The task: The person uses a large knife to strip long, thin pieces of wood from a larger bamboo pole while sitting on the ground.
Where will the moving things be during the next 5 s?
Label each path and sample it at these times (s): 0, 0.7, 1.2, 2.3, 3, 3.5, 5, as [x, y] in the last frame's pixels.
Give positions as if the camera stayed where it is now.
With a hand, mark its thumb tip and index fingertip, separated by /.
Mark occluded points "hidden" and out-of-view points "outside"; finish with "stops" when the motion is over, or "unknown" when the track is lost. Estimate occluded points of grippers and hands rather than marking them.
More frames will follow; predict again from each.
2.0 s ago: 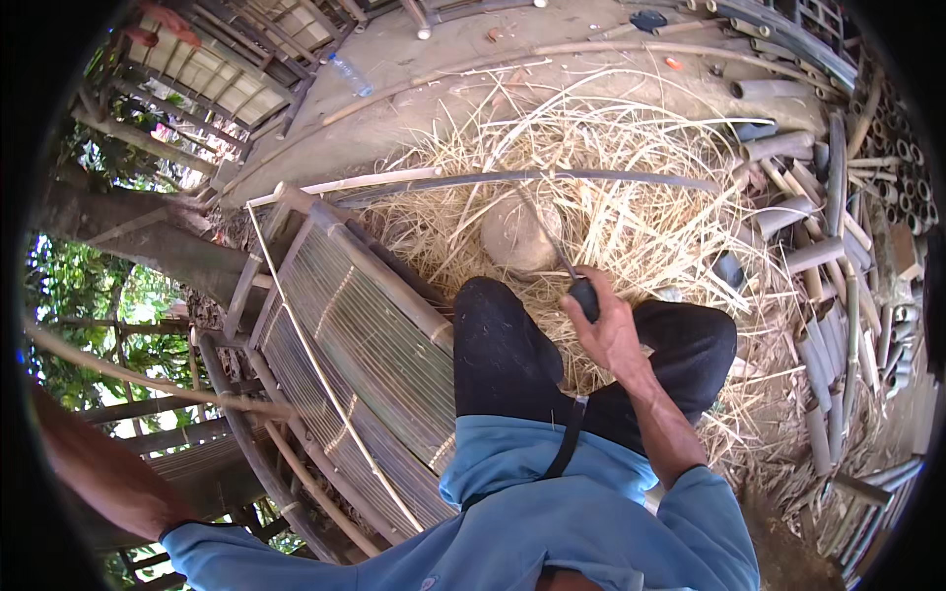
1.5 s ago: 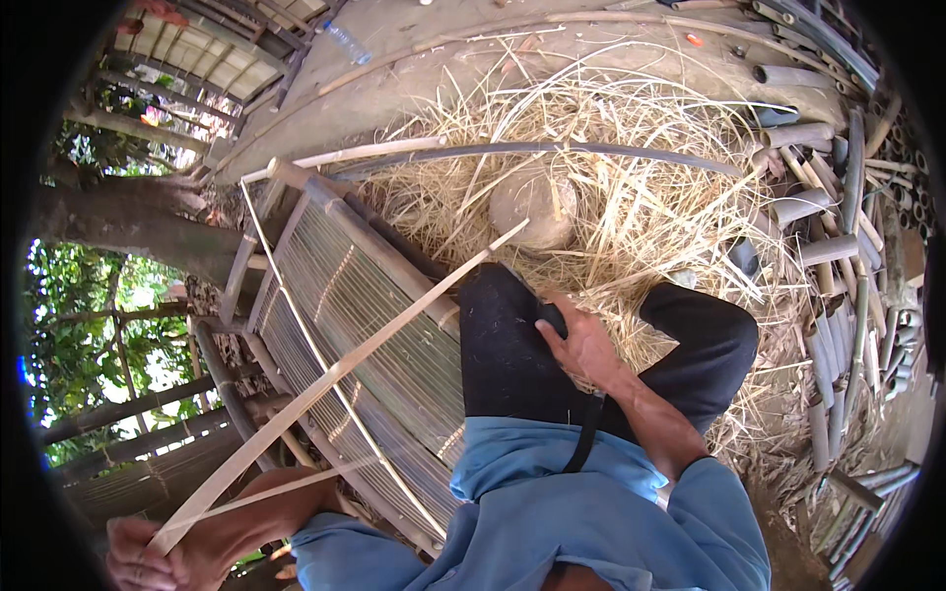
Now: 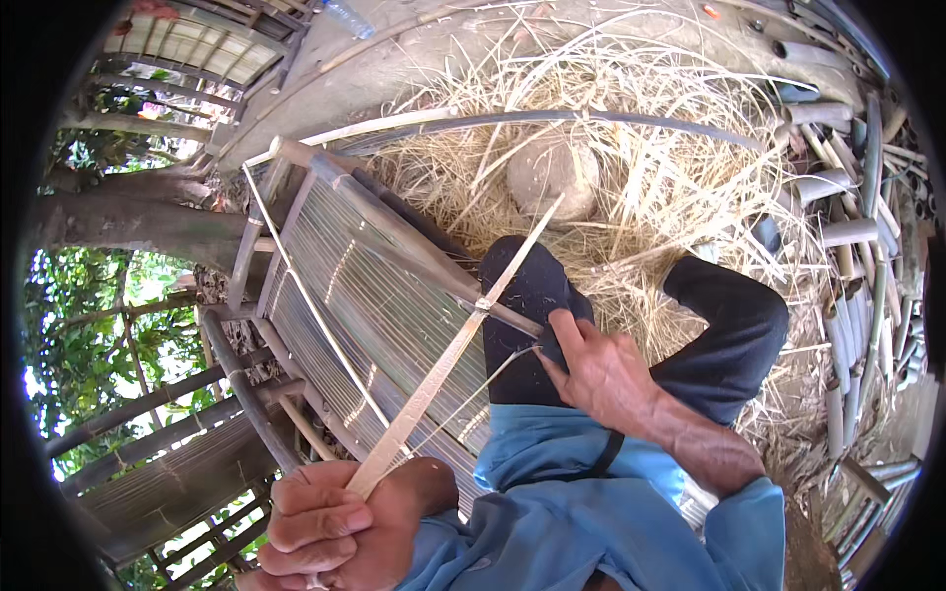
large knife with black handle: [485, 306] [603, 242] [478, 129] [863, 73] [537, 251] [550, 269] [482, 294]
long thin bamboo strip: [421, 396] [336, 429] [141, 423] [195, 3] [336, 368] [363, 372] [406, 352]
left hand: outside/[304, 581] [226, 581]/[244, 527] [102, 531]/[89, 499] [510, 441]/[497, 442] [164, 541]/[189, 520] [226, 511]/[256, 469] [240, 532]/[279, 514]
right hand: [542, 361]/[556, 336] [606, 280]/[628, 264] [535, 277]/[585, 234] [696, 231]/[746, 207] [570, 316]/[581, 285] [577, 307]/[579, 282] [547, 330]/[539, 312]

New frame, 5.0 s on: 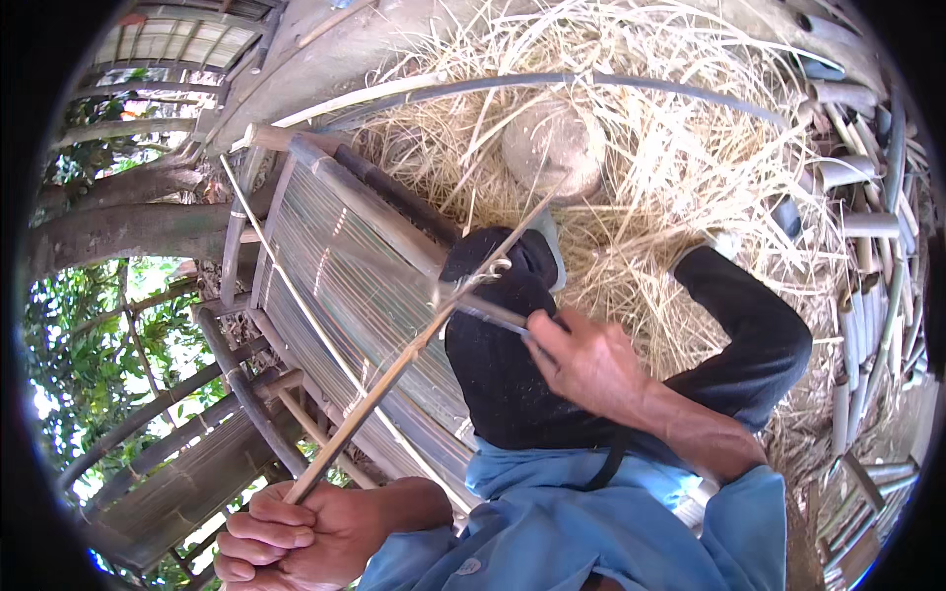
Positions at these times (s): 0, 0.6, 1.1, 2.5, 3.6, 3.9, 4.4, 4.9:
large knife with black handle: [470, 303] [580, 209] [589, 195] [413, 425] [599, 202] [486, 269] [384, 447] [519, 220]
long thin bamboo strip: [377, 392] [389, 345] [415, 325] [394, 443] [414, 356] [416, 388] [420, 396] [430, 354]
left hand: [234, 589]/[265, 573] [174, 535]/[203, 525] [141, 497]/[163, 493] outside [229, 588]/[223, 572] outside outside outside
right hand: [545, 344]/[536, 325] [597, 238]/[605, 233] [604, 222]/[610, 217] [506, 442]/[520, 439] [618, 235]/[623, 221] [558, 321]/[568, 310] [533, 432]/[510, 421] [574, 254]/[579, 247]

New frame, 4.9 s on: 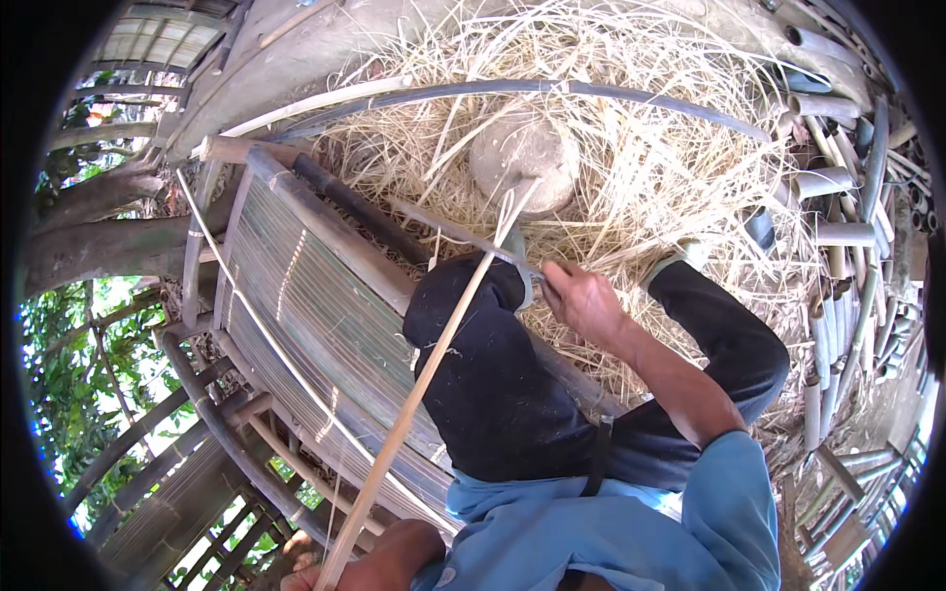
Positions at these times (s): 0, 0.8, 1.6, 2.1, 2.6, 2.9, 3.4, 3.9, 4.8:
large knife with black handle: [488, 247] [463, 310] [490, 247] [556, 197] [562, 201] [554, 191] [534, 189] [521, 192] [575, 103]
long thin bamboo strip: [406, 417] [402, 456] [431, 419] [450, 317] [449, 290] [482, 271] [511, 261] [511, 256] [248, 216]
left hand: outside outside outside outside/[263, 557] [227, 568]/[254, 477] [250, 471]/[279, 376] [297, 352]/[314, 267] [332, 323]/[324, 233] [443, 152]/[437, 116]
right hand: [546, 282]/[551, 275] [534, 365]/[547, 359] [546, 294]/[552, 288] [571, 227]/[578, 217] [584, 237]/[599, 228] [576, 231]/[589, 221] [560, 222]/[574, 210] [557, 229]/[572, 213] [600, 162]/[615, 149]

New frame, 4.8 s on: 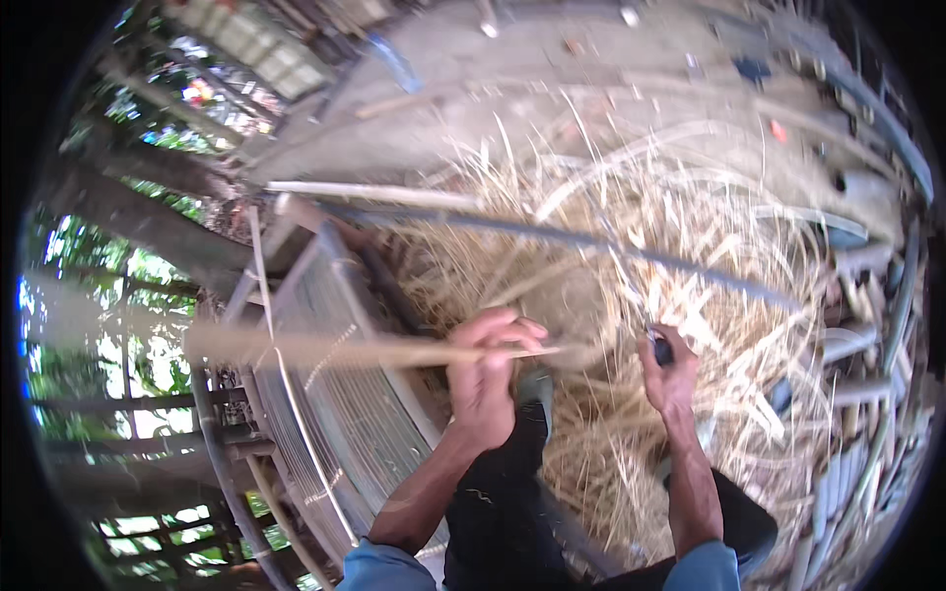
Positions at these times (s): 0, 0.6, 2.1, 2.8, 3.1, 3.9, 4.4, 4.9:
large knife with black handle: [630, 281] [626, 262] [590, 262] [423, 514] [592, 326] [449, 516] [564, 325] [572, 306]
long thin bamboo strip: [325, 350] [163, 210] [471, 460] [461, 486] [473, 434] [452, 454] [469, 422] [458, 495]
left hand: [503, 355]/[506, 310] [250, 413]/[255, 383] [430, 589]/[449, 573] [445, 590]/[460, 571] outside/[434, 590] [427, 578]/[449, 554] outside outside/[437, 574]
right hand: [639, 343]/[656, 330] [624, 366]/[627, 368] [638, 358]/[663, 336] [461, 557]/[534, 519] [605, 389]/[649, 372] [479, 555]/[537, 524] [595, 383]/[654, 366] [612, 383]/[643, 369]

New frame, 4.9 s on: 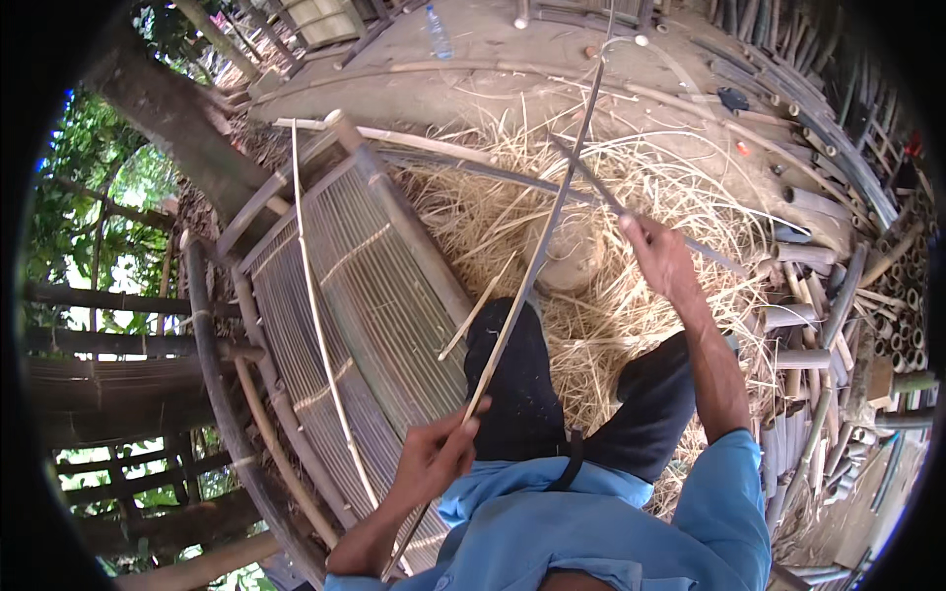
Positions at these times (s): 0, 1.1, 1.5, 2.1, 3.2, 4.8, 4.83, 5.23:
large knife with black handle: [596, 183] [615, 180] [666, 204] [542, 296] [535, 329] [562, 299] [562, 302] [555, 316]
long thin bamboo strip: [520, 300] [549, 259] [469, 358] [410, 363] [439, 376] [444, 368] [444, 366] [471, 364]
left hand: [475, 423]/[484, 406] [442, 485]/[447, 479] [301, 469]/[305, 465] [212, 460]/[251, 426] [286, 493]/[348, 447] [223, 494]/[272, 463] [224, 488]/[275, 461] [331, 525]/[400, 486]
right hand: [623, 219]/[632, 237] [628, 200]/[642, 233] [646, 197]/[638, 210] [531, 316]/[516, 340] [563, 375]/[575, 362] [568, 326]/[574, 322] [571, 325]/[576, 321] [562, 344]/[572, 335]

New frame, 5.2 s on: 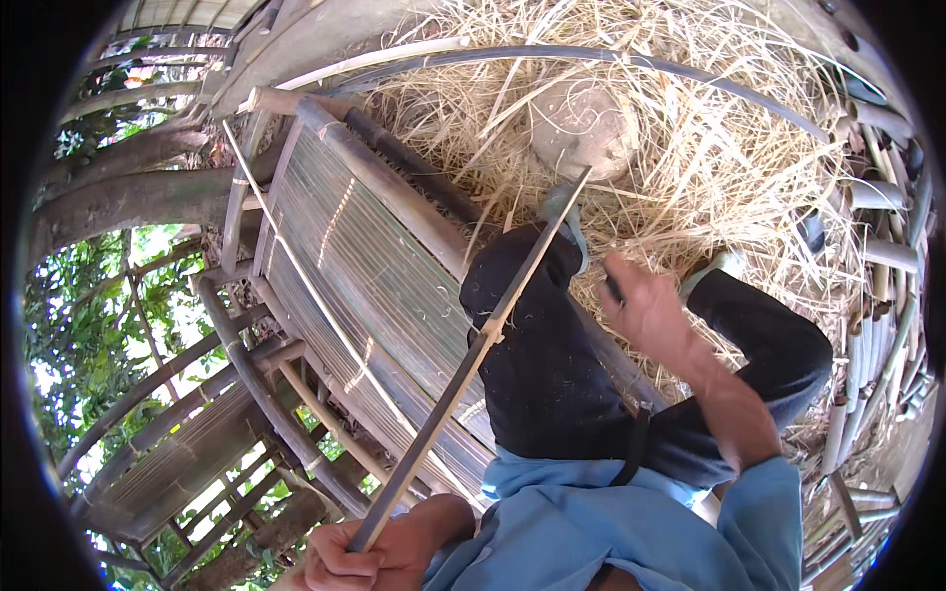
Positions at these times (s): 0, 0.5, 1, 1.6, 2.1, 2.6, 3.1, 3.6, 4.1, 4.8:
large knife with black handle: [588, 248] [473, 409] [540, 255] [625, 206] [486, 365] [475, 410] [592, 210] [606, 194] [444, 439] [608, 271]
long thin bamboo strip: [443, 406] [445, 442] [460, 413] [470, 371] [457, 414] [462, 430] [481, 385] [458, 392] [483, 436] [488, 426]
right hand: [603, 287]/[616, 273] [543, 435]/[533, 419] [587, 325]/[598, 320] [639, 235]/[643, 225] [564, 394]/[572, 383] [565, 411]/[557, 397] [620, 250]/[625, 241] [629, 243]/[638, 229] [571, 442]/[563, 425] [623, 349]/[625, 327]

